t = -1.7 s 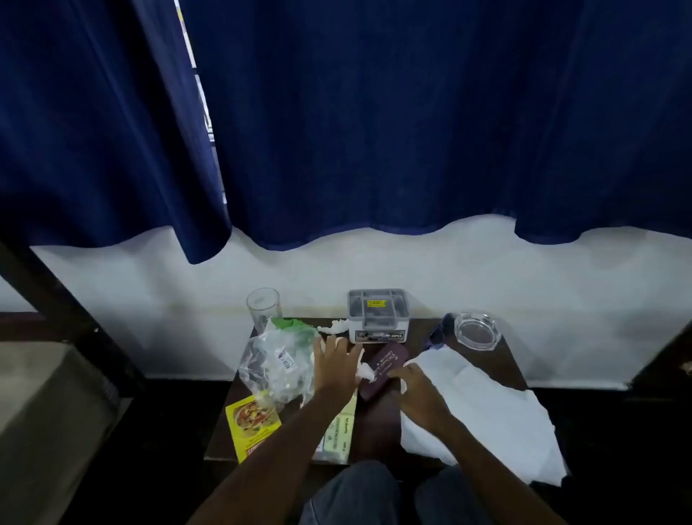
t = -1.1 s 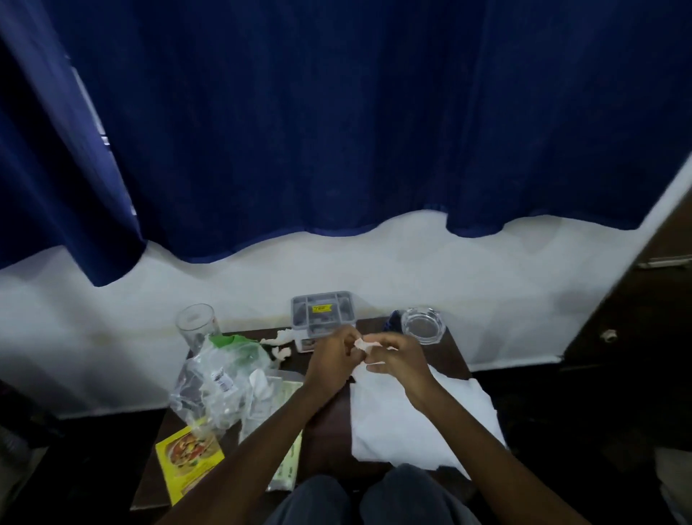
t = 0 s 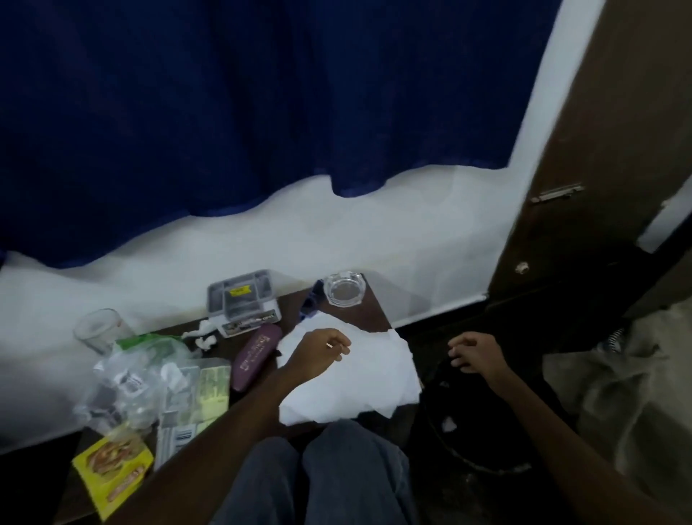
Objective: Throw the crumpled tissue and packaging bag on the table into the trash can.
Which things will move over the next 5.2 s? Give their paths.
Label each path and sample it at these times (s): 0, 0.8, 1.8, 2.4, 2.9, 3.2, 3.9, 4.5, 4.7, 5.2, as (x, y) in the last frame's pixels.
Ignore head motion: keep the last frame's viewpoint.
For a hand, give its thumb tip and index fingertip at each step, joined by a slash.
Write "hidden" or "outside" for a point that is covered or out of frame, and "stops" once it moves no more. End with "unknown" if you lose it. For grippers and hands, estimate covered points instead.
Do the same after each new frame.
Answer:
long crumpled white tissue: (202, 331) (203, 326) (188, 314) (346, 343) (502, 394) (478, 458) stops
yellow spice packet: (112, 469) (112, 469) (112, 469) (112, 469) (112, 469) (112, 469) (112, 469) (119, 464) (122, 465) (115, 425)
left hand: (334, 349)/(345, 349) (191, 319)/(196, 315) (200, 304)/(195, 311) (341, 358)/(344, 338) (424, 378)/(433, 379) (405, 373)/(418, 374) (235, 385)/(246, 376) (105, 497)/outside (98, 507)/(94, 516) (101, 475)/(93, 476)
right hand: (458, 351)/(450, 348) (264, 336)/(254, 335) (240, 329)/(226, 331) (357, 349)/(352, 336) (516, 379)/(507, 379) (510, 371)/(504, 375) (332, 360)/(322, 368) (229, 415)/(216, 428) (210, 428)/(199, 440) (193, 410)/(181, 411)

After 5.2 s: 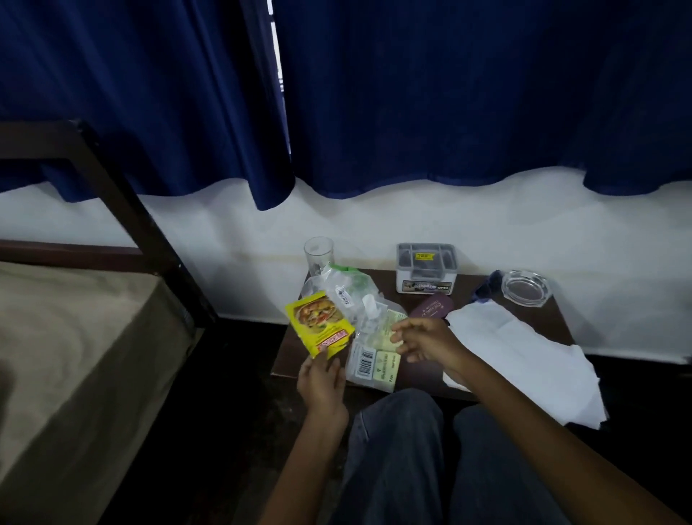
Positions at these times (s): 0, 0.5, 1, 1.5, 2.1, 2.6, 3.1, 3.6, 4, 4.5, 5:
yellow spice packet: (319, 324) (519, 313) outside (611, 481) (611, 481) (611, 481) (611, 481) (611, 481) (611, 481) (611, 481) hidden
clear packet with yellow label and barcode: (376, 346) (376, 346) (376, 346) (376, 346) (376, 346) (383, 339) (428, 312) (617, 339) (678, 472) (630, 483) (630, 483)
left hand: (329, 352)/(325, 349) (524, 345)/(525, 344) (630, 392)/(640, 390) (576, 347)/(580, 347) (366, 327)/(375, 321) (365, 343)/(363, 339) (410, 320)/(408, 313) (561, 328)/(567, 329) (610, 412)/(623, 420) (603, 408)/(614, 414) (518, 319)/(532, 320)
right hand: (398, 334)/(391, 331) (574, 339)/(578, 335) outside outside (521, 342)/(517, 342) (434, 351)/(427, 349) (449, 335)/(450, 321) (666, 362)/(677, 354) outside outside (605, 350)/(600, 350)

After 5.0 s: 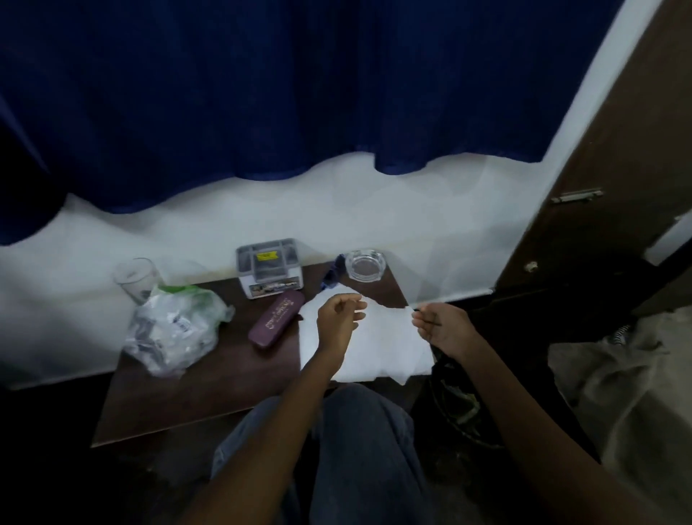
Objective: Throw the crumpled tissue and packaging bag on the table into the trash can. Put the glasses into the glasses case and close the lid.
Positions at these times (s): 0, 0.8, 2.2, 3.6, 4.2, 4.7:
crumpled clear plastic bag: (176, 330) (187, 321) (436, 292) (473, 404) stops
left hand: (350, 302)/(361, 300) (209, 343)/(170, 309) (421, 312)/(410, 299) (422, 343)/(429, 344) (245, 355)/(241, 349) (223, 370)/(228, 365)
right hand: (421, 309)/(417, 311) (293, 331)/(290, 332) (444, 307)/(444, 293) (441, 336)/(442, 337) (320, 333)/(317, 334) (300, 351)/(298, 355)

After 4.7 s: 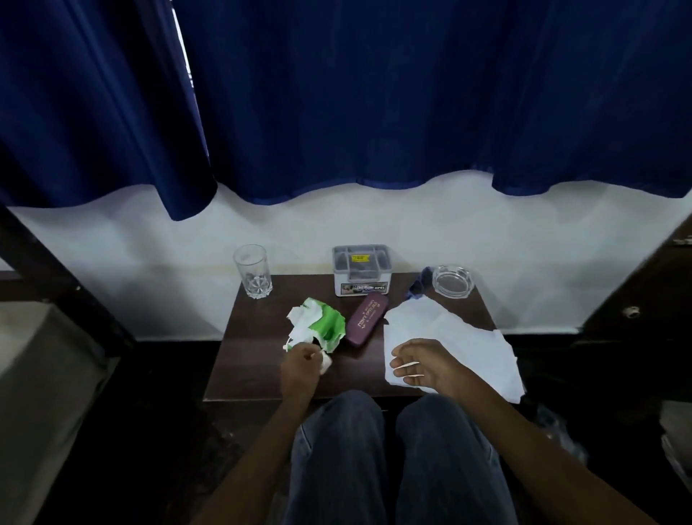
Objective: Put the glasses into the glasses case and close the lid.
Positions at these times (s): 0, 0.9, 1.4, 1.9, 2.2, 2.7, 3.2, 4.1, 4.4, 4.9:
crumpled white tissue wad: (323, 363) (531, 350) (577, 449) hidden hidden hidden hidden hidden hidden hidden
green and white face mask: (316, 326) (316, 326) (316, 326) (316, 326) (316, 326) (314, 323) (324, 297) (501, 324) (583, 365) (529, 429)
left hand: (317, 356)/(321, 352) (490, 337)/(493, 341) (515, 353)/(522, 357) (429, 329)/(438, 327) (364, 325)/(363, 314) (322, 334)/(314, 319) (320, 302)/(317, 302) (499, 312)/(494, 305) (523, 330)/(523, 326) (491, 322)/(492, 324)
right hand: (395, 352)/(393, 355) (529, 353)/(529, 348) (611, 409)/(605, 399) (531, 356)/(526, 357) (469, 334)/(462, 335) (424, 345)/(416, 347) (417, 342)/(408, 341) (529, 331)/(526, 316) (618, 374)/(613, 364) (593, 405)/(589, 404)

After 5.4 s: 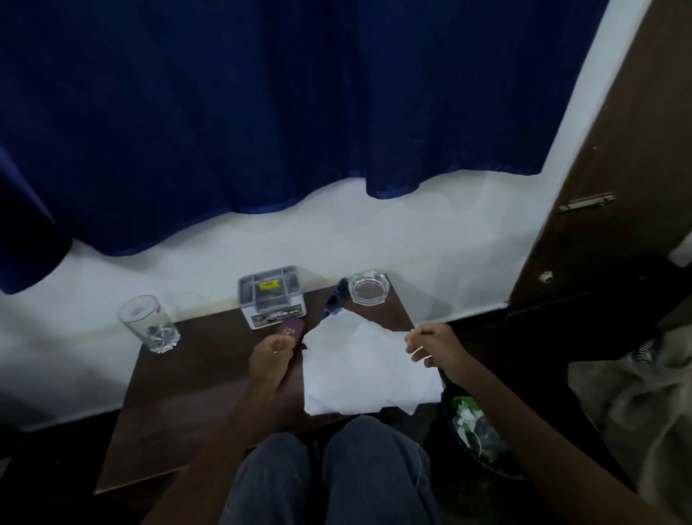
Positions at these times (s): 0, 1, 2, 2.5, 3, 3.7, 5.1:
purple glasses case: (289, 332) (276, 356) (260, 338) (244, 338) (221, 343) (227, 370) (206, 370)
left hand: (291, 351)/(292, 346) (260, 372)/(250, 360) (249, 341)/(253, 330) (247, 340)/(236, 331) (205, 342)/(209, 353) (213, 368)/(214, 368) (223, 348)/(231, 338)
right hand: (411, 344)/(410, 344) (307, 362)/(301, 370) (266, 329)/(280, 327) (268, 333)/(277, 323) (272, 348)/(270, 321) (276, 380)/(288, 365) (316, 320)/(320, 303)

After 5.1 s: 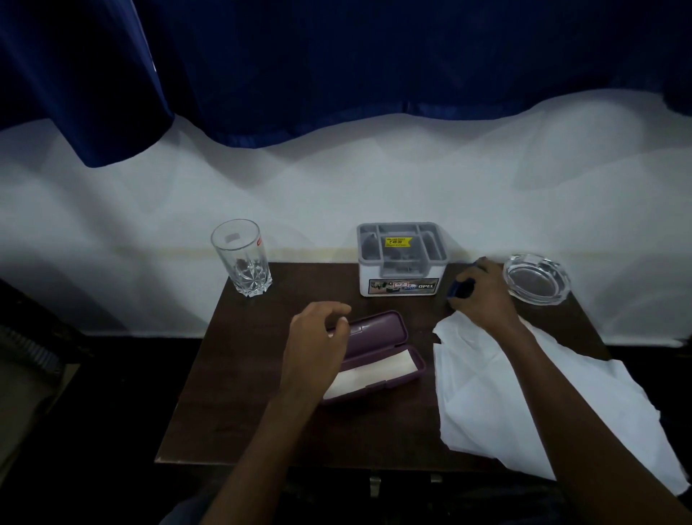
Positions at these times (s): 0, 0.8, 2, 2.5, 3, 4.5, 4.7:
purple glasses case: (373, 356) (373, 356) (373, 356) (373, 356) (364, 364) (360, 319) (374, 313)
blue sunglasses: (463, 285) (370, 307) (369, 364) (368, 371) (366, 370) hidden hidden
left hand: (339, 316)/(349, 303) (378, 327)/(372, 282) (341, 362)/(346, 366) (338, 368)/(340, 362) (321, 340)/(313, 351) (315, 312)/(308, 300) (322, 306)/(317, 299)
right hand: (451, 305)/(458, 283) (348, 318)/(371, 296) (398, 343)/(394, 342) (399, 349)/(395, 346) (407, 342)/(409, 339) (404, 308)/(408, 297) (414, 303)/(421, 298)

